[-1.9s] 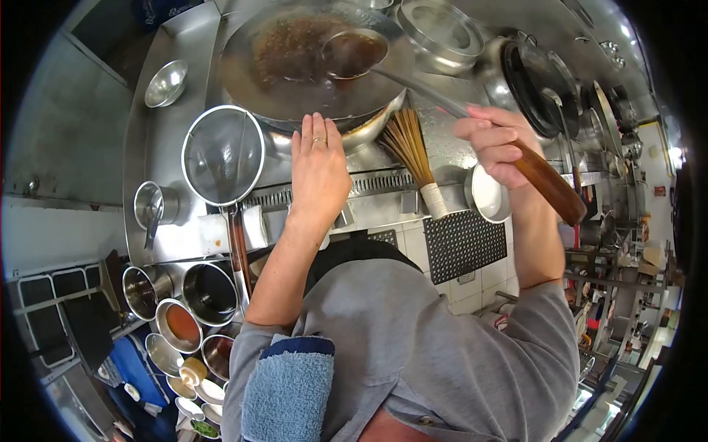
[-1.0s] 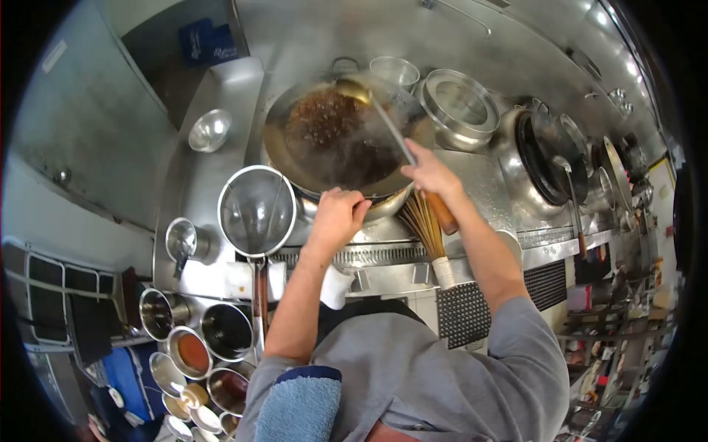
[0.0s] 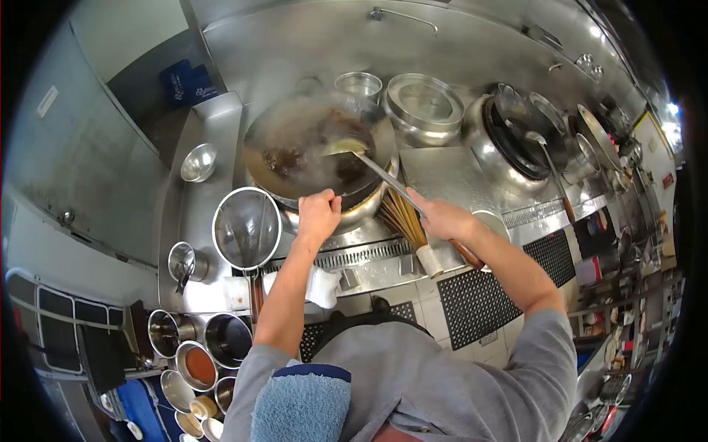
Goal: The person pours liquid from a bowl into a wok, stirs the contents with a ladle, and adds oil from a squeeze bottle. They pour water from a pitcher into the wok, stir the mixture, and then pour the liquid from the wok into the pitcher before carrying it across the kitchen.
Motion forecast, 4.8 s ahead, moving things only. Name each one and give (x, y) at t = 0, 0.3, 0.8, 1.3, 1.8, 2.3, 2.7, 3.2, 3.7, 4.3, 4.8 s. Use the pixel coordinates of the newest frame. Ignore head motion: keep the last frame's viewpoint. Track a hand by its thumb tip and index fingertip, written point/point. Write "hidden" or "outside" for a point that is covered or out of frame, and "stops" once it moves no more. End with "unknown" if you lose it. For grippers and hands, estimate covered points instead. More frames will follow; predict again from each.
long steel ladle with wooden handle: (396, 186) (374, 163) (344, 177) (387, 190) (356, 163) (364, 189) (377, 162) (354, 171) (392, 163) (344, 176) (399, 156)
right hand: (425, 219)/(412, 187) (396, 195)/(389, 166) (360, 201)/(350, 171) (422, 225)/(406, 193) (366, 192)/(366, 166) (389, 222)/(377, 190) (398, 196)/(393, 166) (376, 195)/(364, 170) (416, 195)/(407, 167) (354, 181)/(352, 180) (417, 165)/(409, 161)

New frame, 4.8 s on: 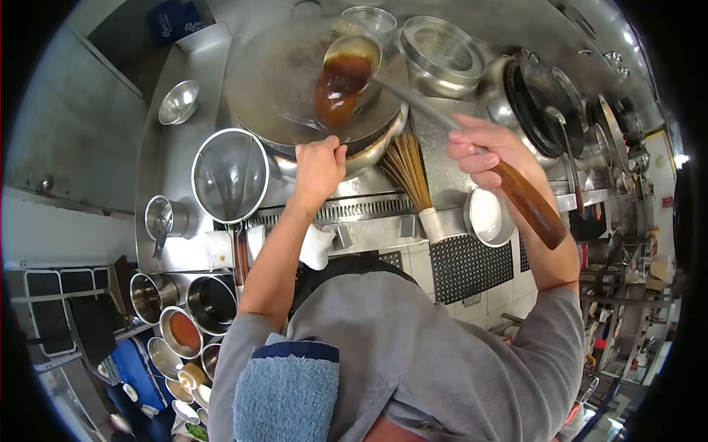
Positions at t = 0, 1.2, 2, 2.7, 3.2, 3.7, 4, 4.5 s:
long steel ladle with wooden handle: (434, 114) (425, 78) (373, 139) (483, 53) (389, 113) (397, 125) (476, 63) (369, 97)
left hand: (344, 149)/(337, 156) (352, 189)/(350, 170) (326, 194)/(322, 152) stops
right hand: (457, 130)/(445, 122) (458, 94)/(444, 88) (384, 139)/(376, 144) (496, 56)/(486, 51) (378, 128)/(384, 105) (434, 123)/(425, 132) (499, 72)/(490, 73) (370, 126)/(378, 98)

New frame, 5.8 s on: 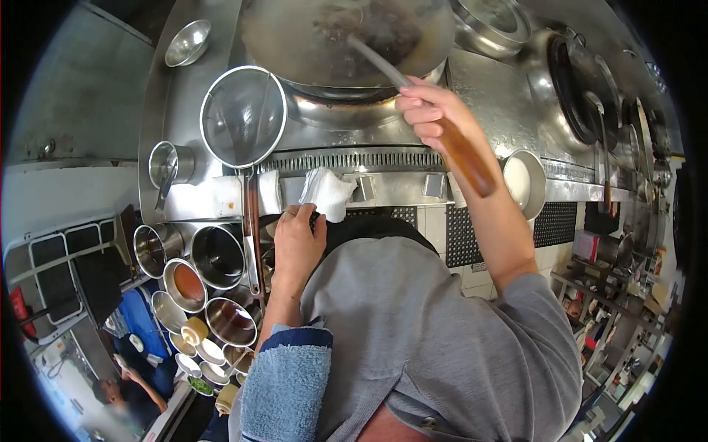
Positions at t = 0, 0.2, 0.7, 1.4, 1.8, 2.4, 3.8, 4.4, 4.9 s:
long steel ladle with wooden handle: (394, 76) (427, 79) (634, 73) (402, 69) (474, 62) (529, 7) (526, 3) (431, 88) (403, 81)
left hand: (320, 217)/(313, 208) (335, 215)/(330, 203) (320, 214)/(319, 200) (338, 218)/(337, 204) (341, 209)/(342, 195) (340, 208)/(340, 193) (344, 214)/(346, 198) (350, 169)/(352, 144) (372, 200)/(369, 161)
right hand: (410, 84)/(402, 85) (463, 75)/(469, 87) unknown

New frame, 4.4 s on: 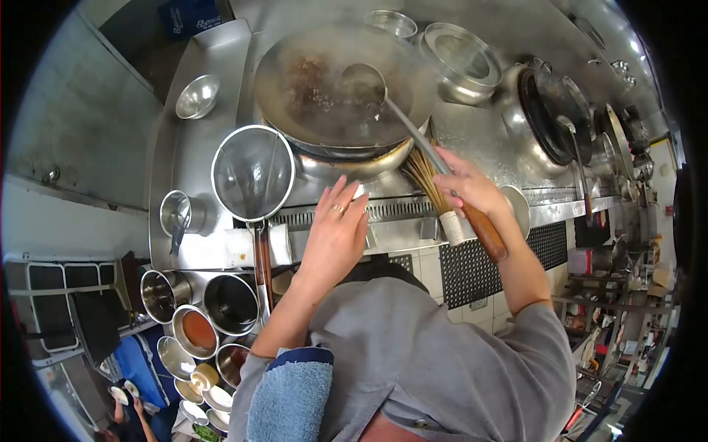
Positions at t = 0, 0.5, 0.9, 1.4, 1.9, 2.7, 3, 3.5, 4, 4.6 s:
long steel ladle with wooden handle: (423, 144) (399, 139) (396, 146) (413, 147) (405, 113) (422, 136) (414, 140) (423, 141) (421, 138) (406, 120)
left hand: (363, 216)/(364, 195) (381, 242)/(376, 209) (366, 277)/(368, 249) (368, 436)/(385, 427) outside (338, 380)/(359, 360) (390, 331)/(391, 322) (403, 279)/(408, 272) (383, 283)/(389, 273) (392, 260)/(398, 246)
right hand: (436, 177)/(426, 152) (413, 175)/(406, 146) (409, 183)/(404, 151) (428, 171)/(418, 152) (412, 132)/(407, 116) (429, 158)/(418, 140) (423, 166)/(414, 139) (435, 165)/(422, 141) (431, 167)/(422, 136) (413, 149)/(412, 117)

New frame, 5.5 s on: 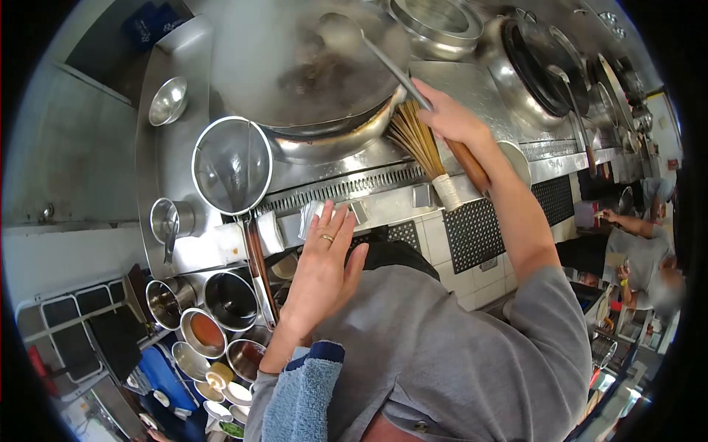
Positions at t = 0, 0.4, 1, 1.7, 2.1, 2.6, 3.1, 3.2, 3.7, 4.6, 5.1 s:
long steel ladle with wooden handle: (407, 84) (364, 117) outside (359, 110) (422, 79) outside (344, 90) (349, 103) (369, 97) (374, 94) (389, 100)
right hand: (418, 115)/(409, 80) (386, 124)/(378, 123) (531, 9)/outside (370, 126)/(371, 114) (465, 79)/(465, 88) outside (352, 117)/(348, 94) (365, 134)/(355, 109) (383, 130)/(374, 98) (392, 124)/(385, 94) (413, 132)/(397, 100)

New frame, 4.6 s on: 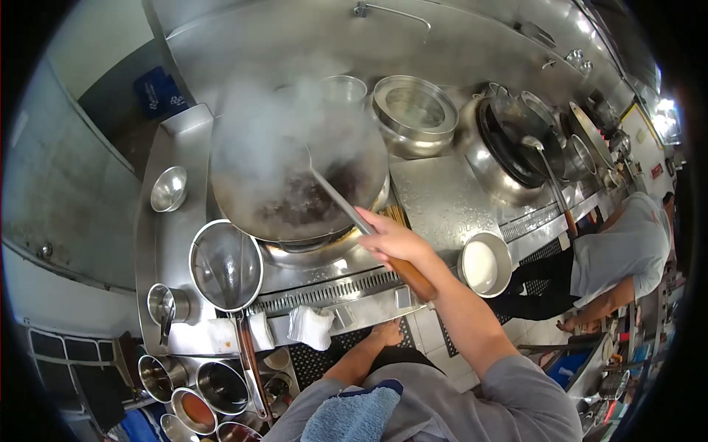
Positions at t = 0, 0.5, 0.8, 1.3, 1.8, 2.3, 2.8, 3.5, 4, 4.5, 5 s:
long steel ladle with wooden handle: (352, 213) (365, 219) (350, 202) (369, 217) (372, 222) (366, 197) (356, 203) (339, 223) (414, 207) (453, 92) (361, 225)
left hand: (402, 335)/(397, 314) (400, 337)/(399, 320) (374, 345)/(371, 336) (326, 401)/(325, 402) unknown
right hand: (368, 243)/(362, 211) (386, 249)/(373, 217) (373, 238)/(364, 201) (392, 247)/(377, 213) (387, 255)/(376, 219) (380, 236)/(375, 201) (371, 232)/(365, 196) (355, 240)/(345, 223) (452, 210)/(434, 208) (489, 127)/(460, 94) (369, 248)/(363, 221)

